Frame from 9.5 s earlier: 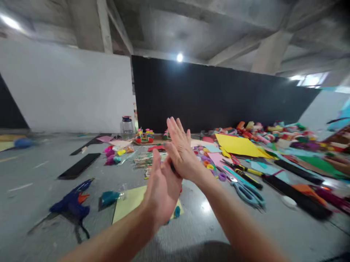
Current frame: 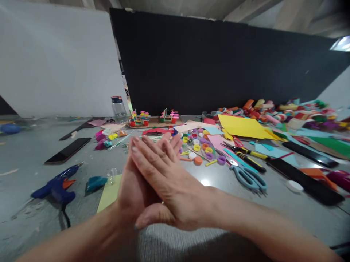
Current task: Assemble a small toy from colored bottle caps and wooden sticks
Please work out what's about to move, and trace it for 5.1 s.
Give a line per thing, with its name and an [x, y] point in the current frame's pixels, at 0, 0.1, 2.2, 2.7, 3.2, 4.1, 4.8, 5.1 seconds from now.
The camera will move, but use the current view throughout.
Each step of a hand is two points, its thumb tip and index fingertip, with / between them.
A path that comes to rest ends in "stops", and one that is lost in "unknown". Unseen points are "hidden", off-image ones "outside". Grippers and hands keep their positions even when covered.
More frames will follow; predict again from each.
teal clay piece: hidden hidden hidden hidden hidden [173, 180] [174, 183] [163, 173]
right hand: [130, 216]/[132, 147] [139, 193]/[141, 136] [134, 232]/[126, 153] [136, 199]/[145, 133] [146, 175]/[155, 123] unknown

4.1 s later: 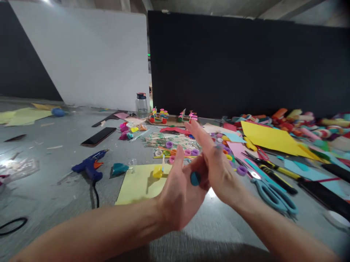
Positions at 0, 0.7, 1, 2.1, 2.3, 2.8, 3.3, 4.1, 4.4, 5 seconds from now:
teal clay piece: [195, 178] [199, 181] [191, 169] [206, 145] [207, 148] [209, 153] [206, 146] [206, 135] [194, 143] [187, 162]
left hand: [182, 146]/[215, 151] [186, 146]/[221, 153] [169, 134]/[208, 139] [207, 150]/[207, 141] [200, 154]/[201, 145] [199, 157]/[209, 154] [204, 151]/[203, 147] [194, 136]/[192, 136] [184, 157]/[185, 148] [185, 168]/[180, 163]

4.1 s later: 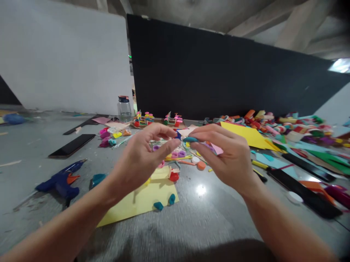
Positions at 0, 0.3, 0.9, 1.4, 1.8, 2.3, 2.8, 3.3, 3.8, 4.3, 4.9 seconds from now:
teal clay piece: [190, 140] [180, 147] [175, 166] [173, 168] [172, 168] [171, 169] [170, 171] [164, 179] [158, 187] [151, 196] [144, 219]
left hand: [180, 141]/[178, 140] [172, 162]/[172, 152] [173, 172]/[169, 167] [172, 169]/[168, 170] [172, 171]/[167, 170] [170, 170]/[166, 171] [171, 164]/[166, 164] [171, 166]/[166, 167] [173, 166]/[167, 167] [171, 162]/[167, 167] [172, 152]/[169, 154]
right hand: [193, 146]/[188, 143] [183, 150]/[180, 147] [179, 169]/[176, 165] [177, 170]/[171, 164] [177, 171]/[172, 166] [176, 172]/[172, 167] [176, 172]/[173, 169] [176, 174]/[172, 169] [174, 176]/[170, 166] [178, 174]/[173, 169] [145, 227]/[151, 220]

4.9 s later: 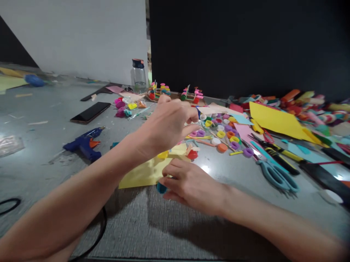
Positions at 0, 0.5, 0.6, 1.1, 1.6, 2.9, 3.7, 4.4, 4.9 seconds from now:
teal clay piece: [161, 187] [176, 166] [194, 143] [192, 142] stops
left hand: [199, 125]/[194, 127] [200, 121]/[194, 121] [194, 125]/[190, 123] [187, 145]/[187, 144] [187, 145]/[187, 144] [196, 141]/[188, 148] [193, 139]/[189, 144] [196, 140]/[190, 146] [193, 148]/[190, 144]
right hand: [164, 195]/[169, 189] [174, 175]/[172, 170] [194, 148]/[192, 143] [194, 145]/[192, 141] [193, 146]/[189, 143] [196, 145]/[194, 146] [195, 145]/[191, 146] [196, 144]/[194, 148] [197, 143]/[197, 148]

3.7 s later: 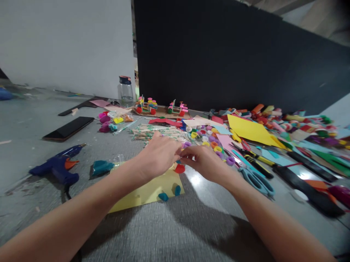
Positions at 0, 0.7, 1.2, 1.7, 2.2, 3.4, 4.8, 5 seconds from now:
left hand: [179, 153]/[176, 159] [182, 154]/[177, 160] [181, 162]/[178, 158] [182, 162]/[181, 155] [183, 162]/[182, 150] [178, 159]/[182, 149] [181, 153]/[177, 159] [179, 152]/[176, 159]
right hand: [182, 159]/[179, 159] [183, 157]/[182, 162] [184, 157]/[184, 162] [184, 155]/[185, 163] [182, 157]/[184, 162] [183, 157]/[186, 156] [183, 156]/[183, 156] [184, 153]/[183, 158]

